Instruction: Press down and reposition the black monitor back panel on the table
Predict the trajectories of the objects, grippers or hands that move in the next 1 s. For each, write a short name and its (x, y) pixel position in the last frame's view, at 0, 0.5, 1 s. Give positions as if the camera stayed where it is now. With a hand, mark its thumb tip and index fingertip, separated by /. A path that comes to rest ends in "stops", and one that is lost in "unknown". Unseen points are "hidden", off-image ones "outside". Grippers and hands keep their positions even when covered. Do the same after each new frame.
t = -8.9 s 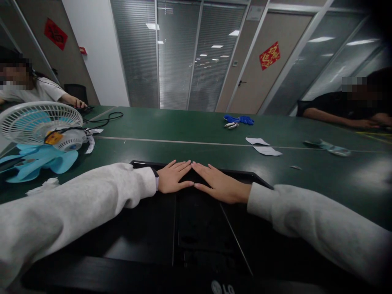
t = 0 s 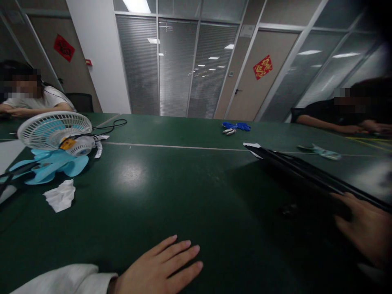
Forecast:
black LG monitor back panel with bezel: hidden (274, 183) (201, 208)
left hand: outside/(204, 268) outside/(203, 262) (184, 293)/(208, 281)

